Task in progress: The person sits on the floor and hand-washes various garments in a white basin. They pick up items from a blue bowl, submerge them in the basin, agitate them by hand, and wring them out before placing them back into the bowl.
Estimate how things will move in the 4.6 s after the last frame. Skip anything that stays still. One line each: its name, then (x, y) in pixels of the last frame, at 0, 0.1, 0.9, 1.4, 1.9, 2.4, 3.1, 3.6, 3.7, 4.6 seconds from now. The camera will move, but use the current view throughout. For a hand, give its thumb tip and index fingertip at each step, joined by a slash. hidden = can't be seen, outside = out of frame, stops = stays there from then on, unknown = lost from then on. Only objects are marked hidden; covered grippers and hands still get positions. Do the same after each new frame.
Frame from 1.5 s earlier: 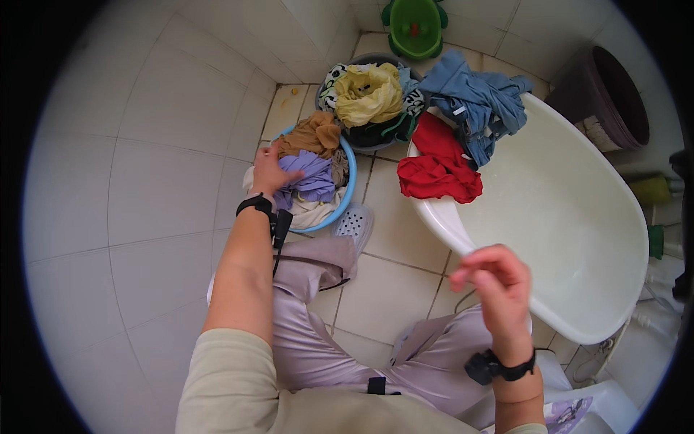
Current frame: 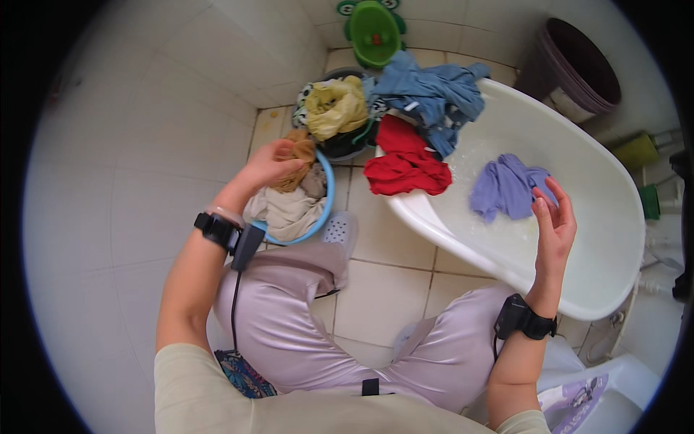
mustard brown garment: (295, 158) (295, 158) (284, 157) (548, 183) (576, 207) stops
cream garment: (284, 210) (284, 210) (284, 210) (284, 210) (284, 210) (275, 199) (451, 62) (541, 205) stops
taupe gray garment: (314, 181) (314, 181) (314, 181) (314, 181) (314, 181) (314, 181) (314, 181) (314, 181) (314, 181) (288, 196)
small white garment: hidden hidden hidden hidden hidden hidden (272, 186) (272, 186) (272, 186) (276, 204)
left hand: (302, 163)/(294, 146) (276, 172)/(264, 155) (271, 172)/(268, 152) (344, 142)/(344, 106) (276, 225)/(285, 194) (259, 212)/(262, 194) (431, 17)/outside (226, 140)/(216, 104) (255, 173)/(238, 138) (261, 186)/(260, 181)
right hand: (539, 199)/(547, 180) (522, 197)/(529, 175) (463, 217)/(466, 192) (504, 304)/(451, 290) (471, 254)/(434, 234) (473, 234)/(442, 215) (407, 310)/(386, 300) (427, 287)/(402, 277) (424, 285)/(400, 271) (438, 246)/(419, 230)

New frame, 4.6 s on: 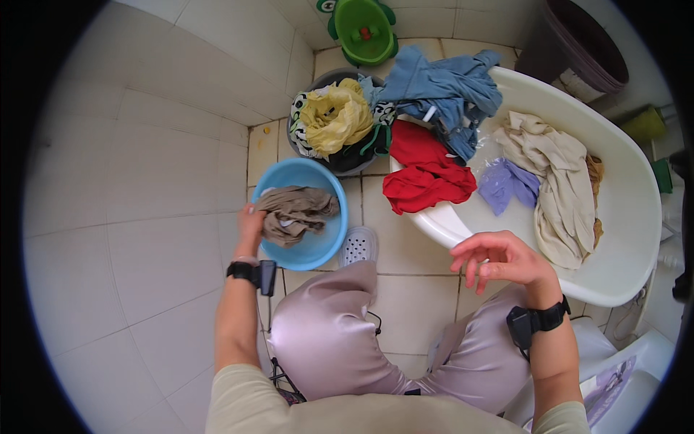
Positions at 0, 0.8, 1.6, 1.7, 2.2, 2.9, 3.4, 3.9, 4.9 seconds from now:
light blue plastic bowl: (299, 215) (299, 215) (281, 220) (275, 219) (262, 105) (632, 299) (590, 409) (585, 431) (245, 205)
taupe gray garment: (293, 213) (541, 194) stops
small white garment: (282, 224) (522, 150) stops
left hand: (263, 210)/(261, 205) (213, 154)/(217, 123) (251, 265)/(251, 259) (242, 266)/(242, 260) (161, 200)/(169, 181) (655, 339)/(651, 331) (642, 320)/(639, 305) (605, 225)/(598, 214) (230, 260)/(228, 252)
right hand: (480, 274)/(455, 255) (471, 314)/(443, 302) (489, 286)/(465, 265) (486, 286)/(462, 265) (526, 246)/(495, 192) (586, 395)/(586, 383) (564, 421)/(566, 419) (578, 424)/(578, 424) (580, 185)/(570, 174)

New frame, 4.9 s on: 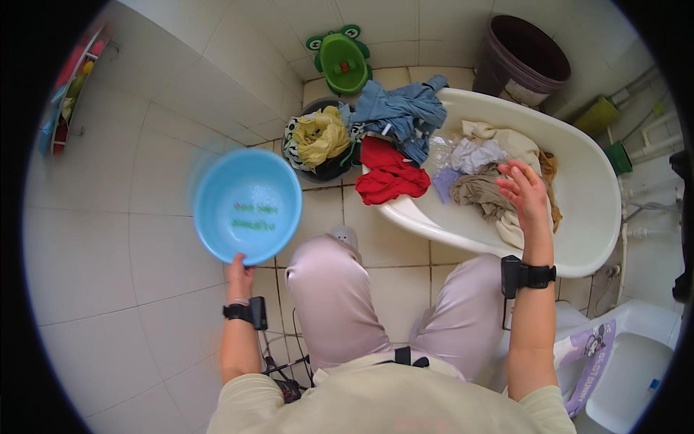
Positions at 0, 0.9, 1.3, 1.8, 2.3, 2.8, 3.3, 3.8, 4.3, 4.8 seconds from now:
light blue plastic bowl: (248, 207) (279, 218) stops
taupe gray garment: (483, 189) (490, 185) (486, 188) (489, 196) (475, 208) (462, 200) (438, 195) (445, 204) (442, 193) (447, 207)
left hand: (234, 253)/(233, 247) (352, 221)/(365, 198) (455, 255)/(456, 245) (460, 213)/(454, 173) (447, 196)/(444, 194) (452, 201)/(431, 196) (432, 181)/(442, 196) (438, 193)/(423, 204) (435, 186)/(442, 195) (442, 188)/(444, 203)
right hand: (509, 164)/(503, 159) (491, 195)/(496, 178) (497, 204)/(504, 194) (499, 189)/(493, 186) (502, 215)/(499, 201) (452, 218)/(467, 200) (444, 206)/(440, 192) (457, 221)/(457, 201) (437, 199)/(442, 194) (454, 212)/(456, 195)

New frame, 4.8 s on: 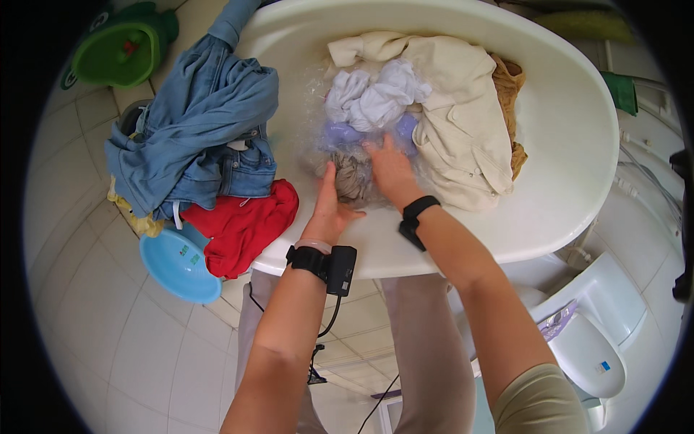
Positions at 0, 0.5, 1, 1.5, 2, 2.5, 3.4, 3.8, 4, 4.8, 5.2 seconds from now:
taupe gray garment: (351, 177) (366, 188) (355, 173) (356, 178) (352, 186) (395, 211) (376, 226) (185, 287) (181, 258) stops
small white garment: (376, 97) (376, 97) (376, 97) (376, 97) (376, 97) (376, 97) (376, 97) (376, 97) (376, 97) (361, 174) (347, 162)
left hand: (335, 159)/(348, 164) (343, 175)/(354, 172) (330, 152)/(354, 159) (338, 184)/(335, 185) (335, 161)/(354, 163) (355, 197)/(381, 192) (322, 218)/(336, 206) (155, 303)/(170, 296) (154, 286)/(157, 277) (355, 187)/(338, 167) (332, 145)/(345, 149)
right hand: (366, 171)/(362, 145) (352, 170)/(364, 160) (352, 186)/(357, 161) (366, 170)/(371, 147) (377, 223)/(365, 210) (401, 221)/(400, 186) (371, 256)/(368, 207) (425, 173)/(425, 157) (405, 137)/(401, 107) (393, 182)/(383, 161) (353, 185)/(350, 160)

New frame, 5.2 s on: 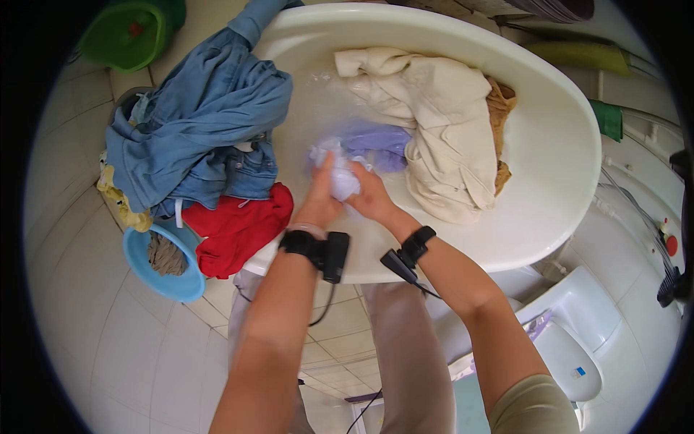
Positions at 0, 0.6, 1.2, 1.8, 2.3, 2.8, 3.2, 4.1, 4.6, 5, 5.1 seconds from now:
cream garment: (447, 128) (447, 128) (447, 128) (447, 128) (447, 128) (447, 128) (447, 128) (447, 128) (447, 128) (447, 128) (434, 112)
small white garment: (339, 169) (330, 141) (334, 170) (321, 169) (328, 160) (350, 204) (374, 246) (410, 268) (170, 292) (155, 270) (155, 270)
left hand: (327, 152)/(338, 157) (310, 175)/(309, 183) (315, 175)/(318, 170) (307, 167)/(324, 156) (316, 183)/(319, 185) (335, 194)/(332, 183) (342, 212)/(370, 205) (399, 232)/(391, 233) (150, 287)/(158, 279) (180, 272)/(173, 255) (203, 278)/(200, 262)
right hand: (345, 192)/(344, 168) (333, 151)/(331, 127) (332, 148)/(337, 133) (309, 199)/(317, 193) (328, 161)/(322, 135) (344, 256)/(336, 236) (384, 208)/(379, 188) (422, 226)/(433, 244) (381, 197)/(384, 187) (433, 124)/(478, 90) (425, 122)/(469, 93)

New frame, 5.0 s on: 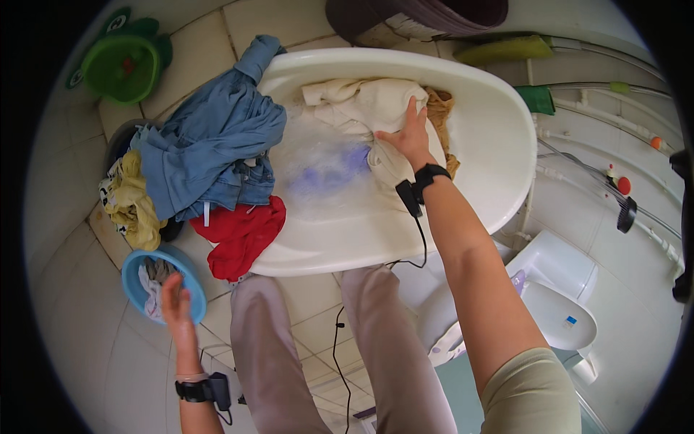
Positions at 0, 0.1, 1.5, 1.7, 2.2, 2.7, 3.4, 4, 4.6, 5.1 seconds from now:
purple garment: (336, 167) (336, 167) (376, 161) (391, 114) (314, 123) (305, 137) (303, 142) (304, 135) (324, 109) (304, 134)
cream garment: (390, 122) (383, 122) (356, 187) (362, 200) (354, 179) stops
left hand: (186, 291)/(177, 277) (213, 287)/(207, 274) (333, 170)/(343, 155) (350, 221)/(343, 211) (323, 161)/(304, 146) (292, 130)/(311, 130) (285, 128)/(304, 125) (278, 133)/(275, 138) (268, 141)/(315, 114) (293, 122)/(306, 124)
right hand: (384, 132)/(417, 98) (377, 131)/(409, 101) (399, 164)/(392, 158) (440, 151)/(426, 132) (336, 118)/(340, 93) (304, 158)/(313, 154) (293, 140)/(297, 136) (316, 130)/(320, 104) (326, 115)/(333, 86) (308, 157)/(315, 143)

